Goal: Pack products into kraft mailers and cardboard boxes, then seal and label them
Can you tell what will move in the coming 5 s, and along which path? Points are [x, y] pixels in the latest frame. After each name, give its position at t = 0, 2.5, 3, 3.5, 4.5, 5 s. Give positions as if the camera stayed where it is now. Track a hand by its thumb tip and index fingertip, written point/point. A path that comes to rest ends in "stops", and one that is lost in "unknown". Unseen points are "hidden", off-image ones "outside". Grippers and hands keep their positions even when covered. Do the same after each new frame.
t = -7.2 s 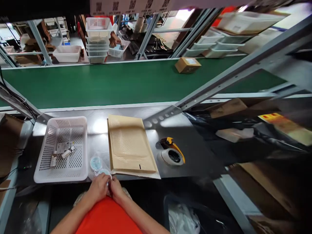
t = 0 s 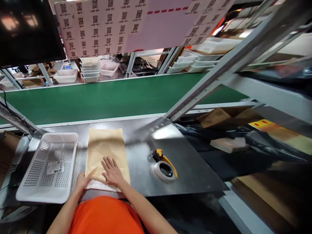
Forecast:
white adhesive backing strip: [102, 187] [102, 187] [102, 187] [102, 187] [110, 190] [120, 203]
left hand: [94, 176]/[92, 176] [91, 185]/[94, 182] [90, 184]/[93, 182] [89, 185]/[89, 185] [86, 182]/[89, 187] [86, 185]/[86, 186]

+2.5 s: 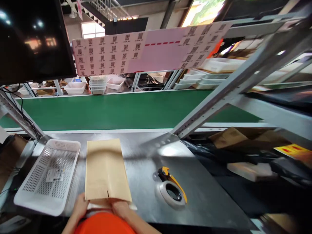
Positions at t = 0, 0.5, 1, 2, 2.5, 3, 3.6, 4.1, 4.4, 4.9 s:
white adhesive backing strip: [105, 206] [105, 206] [105, 206] [109, 208] [119, 226] hidden hidden hidden hidden hidden
left hand: [90, 200]/[93, 197] [89, 199]/[92, 198] [88, 200]/[88, 201] [84, 196]/[87, 202] [85, 200]/[85, 202] [79, 210]/[81, 191] [83, 208]/[89, 206] [83, 198]/[84, 200] [80, 196]/[81, 198] [80, 195]/[81, 199]

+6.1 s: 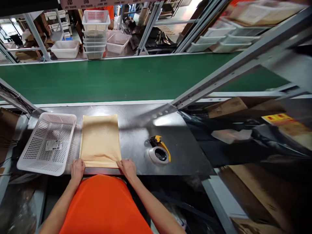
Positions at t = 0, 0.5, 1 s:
left hand: [82, 163]/[83, 164] [81, 164]/[80, 160] [76, 167]/[77, 166]
right hand: [118, 162]/[120, 166] [119, 162]/[122, 160] [120, 161]/[120, 162]

